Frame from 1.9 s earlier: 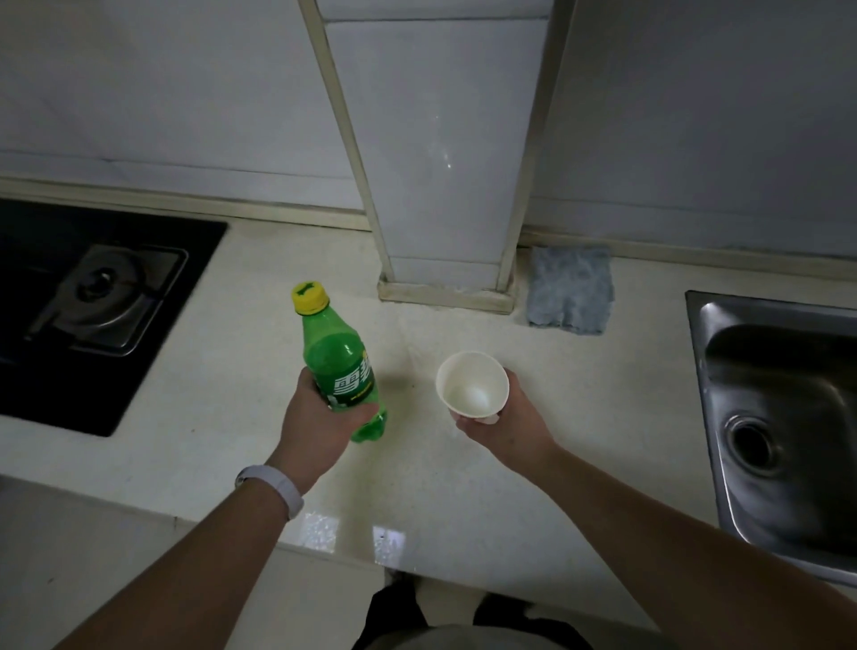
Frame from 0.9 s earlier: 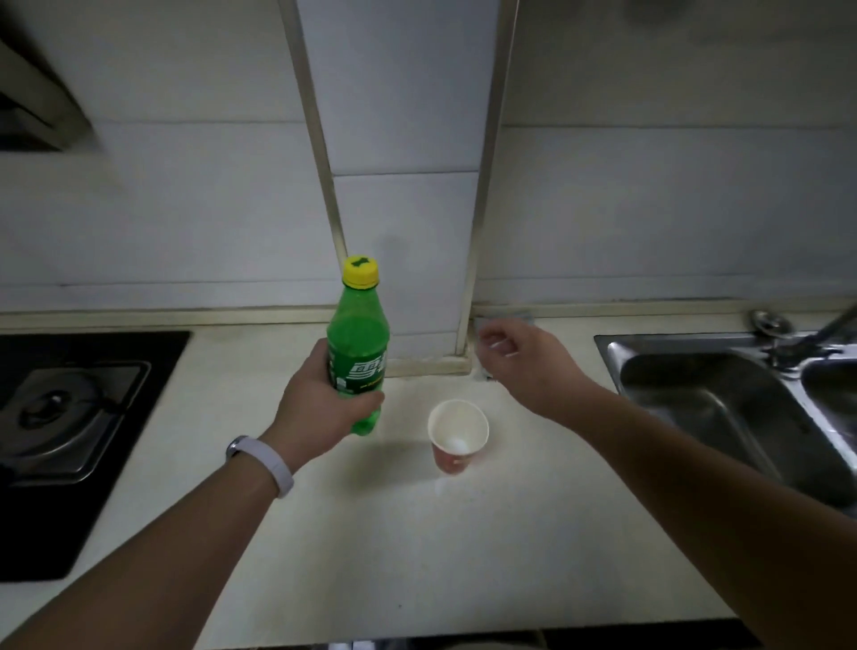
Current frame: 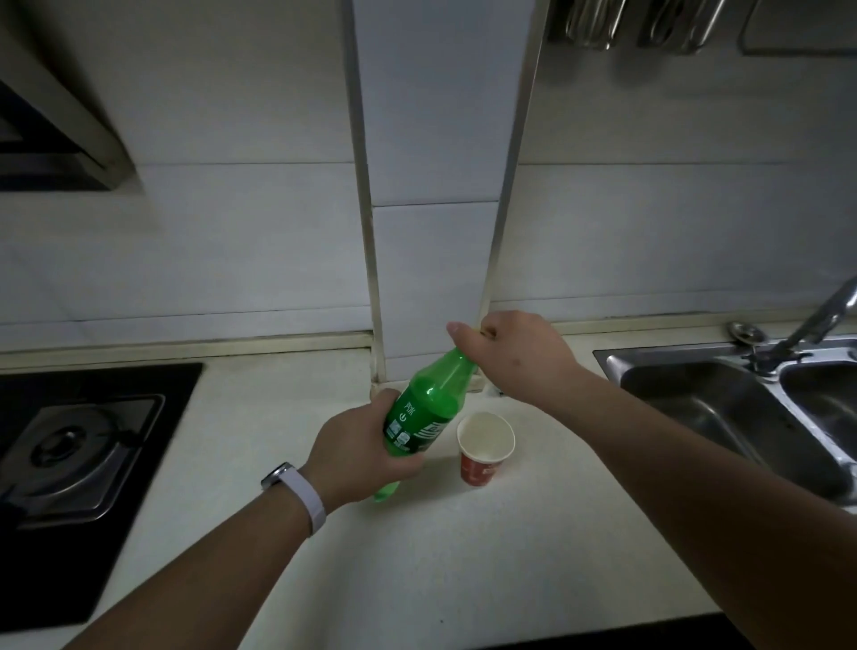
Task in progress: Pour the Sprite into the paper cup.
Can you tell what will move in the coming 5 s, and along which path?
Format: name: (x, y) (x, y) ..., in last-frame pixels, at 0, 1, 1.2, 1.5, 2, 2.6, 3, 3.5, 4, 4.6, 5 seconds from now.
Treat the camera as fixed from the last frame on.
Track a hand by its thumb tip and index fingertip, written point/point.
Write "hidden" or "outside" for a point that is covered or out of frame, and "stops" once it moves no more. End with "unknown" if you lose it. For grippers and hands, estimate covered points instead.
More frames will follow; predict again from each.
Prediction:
green Sprite bottle: (420, 417) (414, 433) (414, 434) (412, 431) (416, 434) (417, 440) (412, 452) (410, 463) (412, 473) (406, 472) (405, 468)
yellow bottle cap: hidden (456, 358) (456, 360) (453, 355) (460, 356) (460, 360) (489, 354) (514, 376) (522, 403) (516, 420) (518, 419)
left hand: (428, 453)/(412, 411) (420, 473)/(408, 417) (421, 474)/(411, 418) (420, 472)/(406, 423) (423, 475)/(412, 426) (429, 483)/(415, 432) (416, 490)/(406, 450) (407, 494)/(405, 453) (405, 503)/(404, 465) (399, 501)/(402, 466) (398, 497)/(400, 460)
right hand: (451, 320)/(495, 356) (447, 364)/(462, 364) (448, 369)/(447, 355) (437, 364)/(451, 365) (430, 352)/(461, 367) (456, 368)/(448, 352) (483, 363)/(481, 345) (506, 385)/(509, 369) (512, 411)/(518, 394) (506, 428)/(514, 412) (506, 426)/(515, 409)

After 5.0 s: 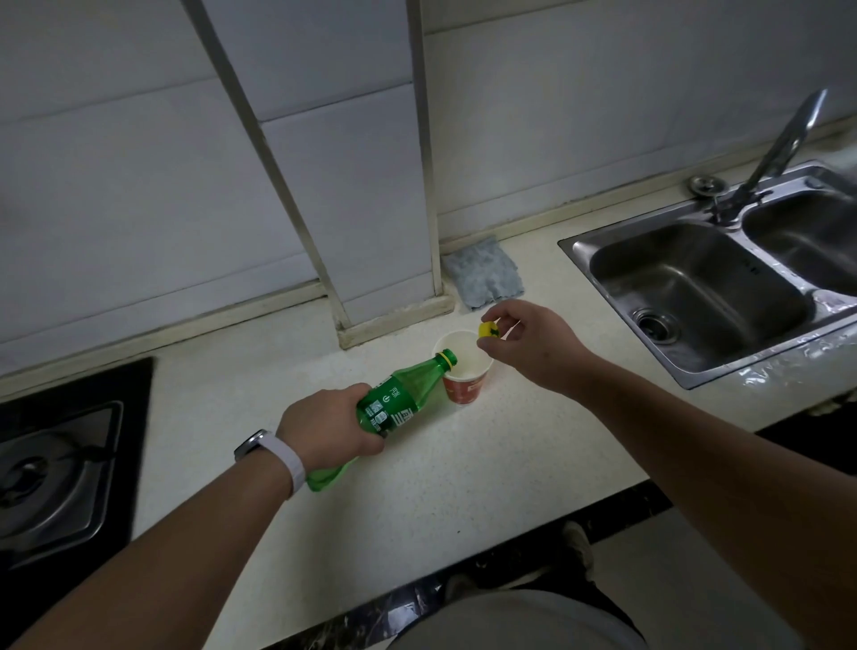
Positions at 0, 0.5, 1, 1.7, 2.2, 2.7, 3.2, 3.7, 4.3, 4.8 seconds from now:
green Sprite bottle: (386, 407) (380, 407) (381, 397) (374, 389) (374, 382) (368, 382) (385, 387) (417, 386) (425, 369) (430, 365)
yellow bottle cap: (487, 330) (487, 336) (495, 336) (494, 336) (496, 337) (481, 326) (457, 297) (471, 294) (480, 280) (479, 272)
left hand: (385, 438)/(380, 401) (381, 433)/(375, 400) (379, 423)/(374, 390) (372, 415)/(369, 381) (376, 409)/(369, 361) (376, 414)/(358, 359) (402, 428)/(373, 366) (441, 425)/(404, 364) (451, 408)/(412, 350) (458, 409)/(430, 349)
right hand: (477, 340)/(483, 320) (478, 346)/(483, 327) (485, 343)/(490, 325) (483, 345)/(489, 325) (486, 347)/(490, 326) (471, 336)/(478, 314) (456, 307)/(446, 282) (469, 301)/(448, 288) (488, 289)/(459, 272) (474, 263)/(480, 270)

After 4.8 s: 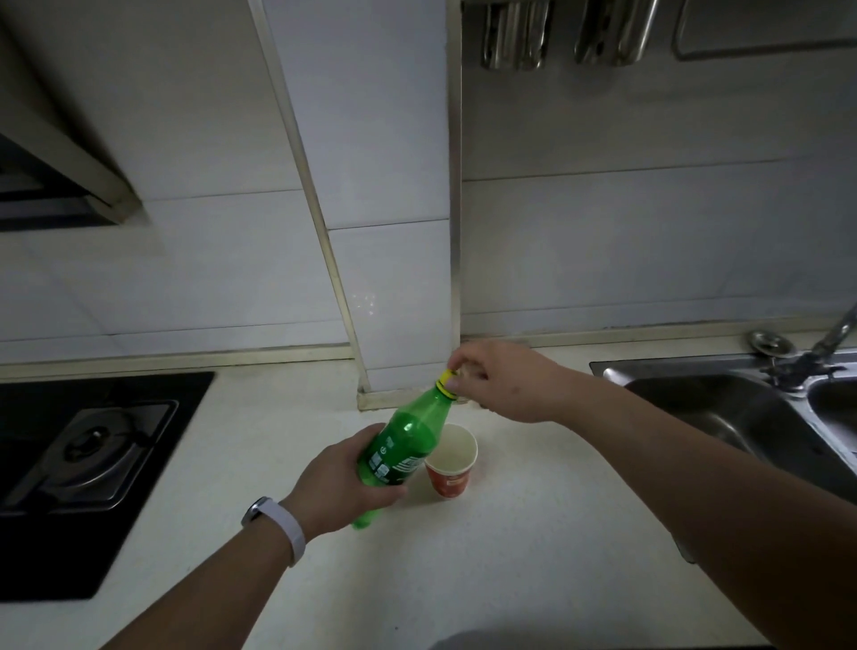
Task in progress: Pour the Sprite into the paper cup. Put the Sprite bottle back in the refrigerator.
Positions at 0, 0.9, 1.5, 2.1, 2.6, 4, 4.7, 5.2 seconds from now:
green Sprite bottle: (398, 449) (413, 466) (420, 453) (432, 462) (398, 470) hidden hidden hidden
yellow bottle cap: (449, 382) (463, 381) (473, 381) (488, 390) (434, 396) hidden hidden hidden
left hand: (409, 498)/(403, 435) (428, 499)/(408, 453) (438, 487)/(410, 439) (450, 491)/(417, 446) (420, 498)/(383, 459) unknown
right hand: (443, 374)/(454, 380) (448, 385)/(482, 408) (470, 385)/(462, 377) (487, 401)/(479, 391) (457, 435)/(438, 391) outside outside outside

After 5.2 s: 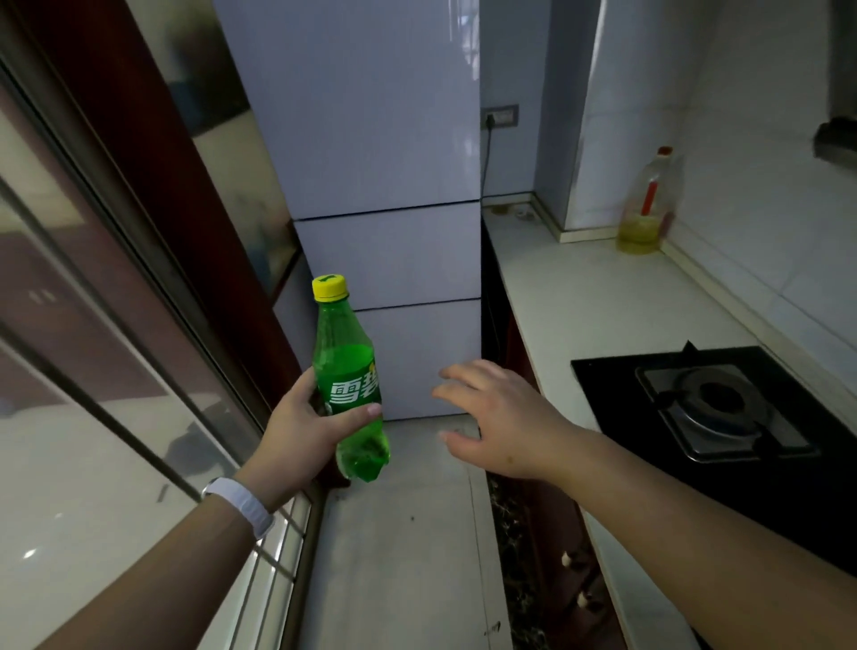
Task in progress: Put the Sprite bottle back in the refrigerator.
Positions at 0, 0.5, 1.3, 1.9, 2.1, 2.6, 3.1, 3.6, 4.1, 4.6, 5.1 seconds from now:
green Sprite bottle: (348, 385) (273, 300) (261, 222) (271, 196) (272, 198) (265, 193) (260, 186) (251, 177) (242, 179) (225, 184) (243, 229)
yellow bottle cap: (329, 287) (248, 233) (240, 170) (245, 154) (247, 159) (239, 155) (232, 146) (221, 134) (209, 128) (204, 128) (230, 170)
pale upper refrigerator door: (364, 100) (364, 100) (364, 100) (364, 100) (364, 100) (334, 93) (332, 93) (322, 91) (335, 97) (366, 93) (394, 76)
left hand: (379, 412)/(357, 369) (294, 315)/(279, 289) (278, 232)/(263, 215) (288, 204)/(270, 189) (289, 205)/(271, 193) (282, 197)/(265, 188) (277, 190)/(259, 180) (271, 182)/(252, 171) (262, 185)/(242, 172) (245, 196)/(226, 177) (259, 237)/(250, 223)
right hand: (440, 429)/(432, 383) (351, 331)/(351, 306) (313, 233)/(312, 221) (312, 195)/(302, 188) (300, 188)/(291, 183) (281, 180)/(268, 174) (284, 183)/(278, 177) (276, 191)/(266, 186) (279, 202)/(282, 202) (270, 199)/(276, 205) (312, 246)/(309, 231)

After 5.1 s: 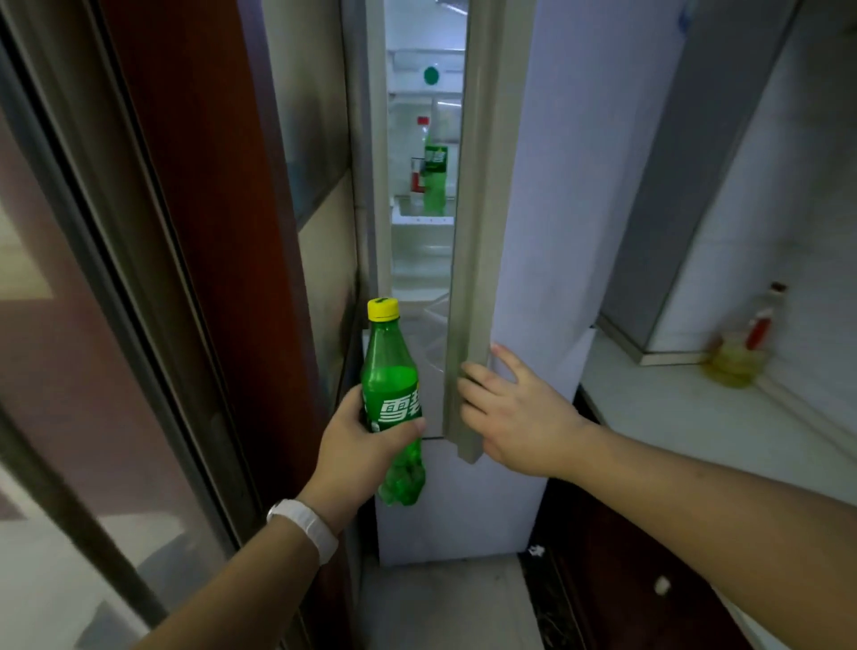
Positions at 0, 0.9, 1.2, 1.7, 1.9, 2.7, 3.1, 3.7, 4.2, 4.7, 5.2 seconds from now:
green Sprite bottle: (394, 406) (638, 495) (682, 513) (733, 497) (718, 479) (505, 299) (479, 257) (479, 167) (470, 153) stops
yellow bottle cap: (383, 310) (701, 378) (760, 398) (811, 377) (788, 360) (518, 218) (485, 185) (487, 103) (475, 100) (472, 111) (475, 112)
pale upper refrigerator door: (556, 188) (690, 207) (721, 195) (744, 189) (747, 190) (677, 143) stops
left hand: (429, 427)/(400, 393) (667, 532)/(639, 472) (712, 552)/(678, 488) (762, 536)/(727, 474) (744, 512)/(714, 457) (523, 320)/(513, 293) (495, 274)/(486, 251) (492, 182)/(481, 163) (483, 166)/(474, 148) (482, 167)/(472, 155) (486, 164)/(472, 156)
right hand: (488, 430)/(479, 402) (752, 535)/(720, 472) (814, 533)/(789, 466) outside outside (599, 313)/(593, 293) (544, 285)/(546, 267) (505, 219)/(507, 201) (499, 205)/(500, 187) (502, 195)/(503, 179) (507, 203)/(509, 189)

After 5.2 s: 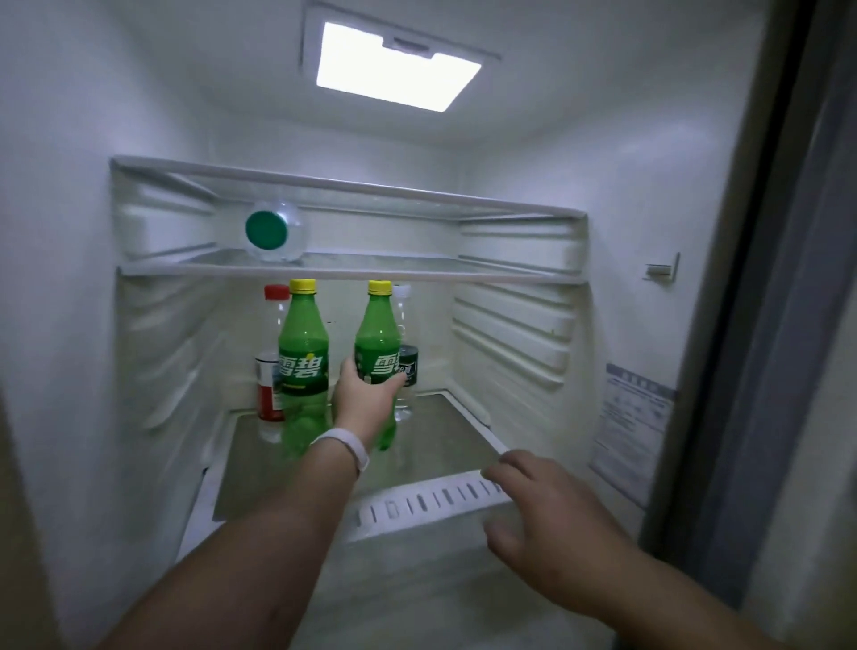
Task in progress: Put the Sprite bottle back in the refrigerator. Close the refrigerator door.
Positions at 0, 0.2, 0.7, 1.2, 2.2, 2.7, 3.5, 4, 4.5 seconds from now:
pale upper refrigerator door: (820, 389) (820, 389) (820, 389) (820, 389) (820, 389) (820, 389) (748, 441) (624, 484) (545, 442)
left hand: (408, 376)/(380, 358) (404, 397)/(361, 372) (396, 474)/(378, 449) outside/(349, 636) unknown
right hand: (480, 516)/(473, 462) (476, 521)/(466, 468) (466, 571)/(453, 500) outside/(467, 619) unknown

